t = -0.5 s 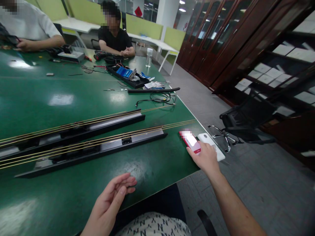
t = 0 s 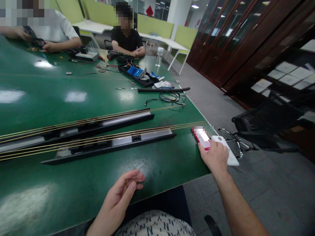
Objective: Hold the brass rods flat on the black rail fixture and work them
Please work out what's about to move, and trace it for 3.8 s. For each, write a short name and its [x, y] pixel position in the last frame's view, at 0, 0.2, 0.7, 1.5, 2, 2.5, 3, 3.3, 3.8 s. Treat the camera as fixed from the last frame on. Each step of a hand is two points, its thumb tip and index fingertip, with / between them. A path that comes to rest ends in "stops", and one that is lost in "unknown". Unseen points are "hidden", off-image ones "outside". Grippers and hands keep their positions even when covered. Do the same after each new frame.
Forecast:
bunch of thin brass rods: [111, 137] [111, 137] [116, 137] stops
left hand: [133, 183]/[140, 173] [136, 179]/[141, 165] [136, 136]/[139, 127] [136, 140]/[136, 133] [136, 140]/[136, 134] [135, 140]/[136, 134] [135, 141]/[136, 134] stops
right hand: [201, 144]/[209, 142] [191, 138]/[197, 134] [169, 129]/[169, 132] [165, 129]/[165, 133] [160, 129]/[160, 133] [155, 129]/[155, 133] [155, 130]/[154, 135] stops

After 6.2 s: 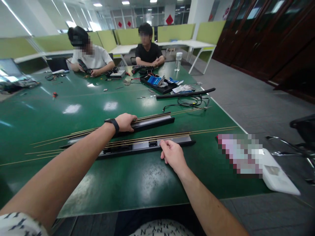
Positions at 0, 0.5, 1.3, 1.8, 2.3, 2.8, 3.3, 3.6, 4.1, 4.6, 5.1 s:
black rail fixture: [139, 146] [139, 146] [139, 146] [143, 146] [146, 143] stops
black rail fixture: [123, 128] [138, 120] [137, 117] stops
bunch of thin brass rods: [136, 140] [137, 140] [137, 140] [138, 141] [142, 136] stops
left hand: [133, 130]/[137, 121] [147, 122]/[151, 111] [149, 117]/[150, 105] [149, 150]/[148, 131] [153, 146]/[152, 132] [151, 143]/[147, 130] [151, 145]/[147, 132] stops
right hand: [161, 140]/[160, 148] [161, 140]/[160, 147] [161, 141]/[160, 148] [161, 142]/[160, 148] [166, 137]/[167, 143] [167, 136]/[166, 139] [169, 140]/[167, 141] [169, 140]/[167, 141] [176, 132]/[175, 136] [170, 133]/[168, 138] [170, 132]/[169, 137]

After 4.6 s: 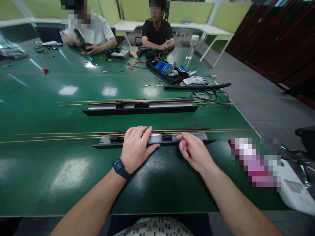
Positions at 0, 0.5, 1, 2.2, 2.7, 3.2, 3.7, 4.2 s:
right hand: [182, 132]/[177, 137] [182, 131]/[179, 136] [181, 130]/[178, 138] [176, 133]/[174, 138] stops

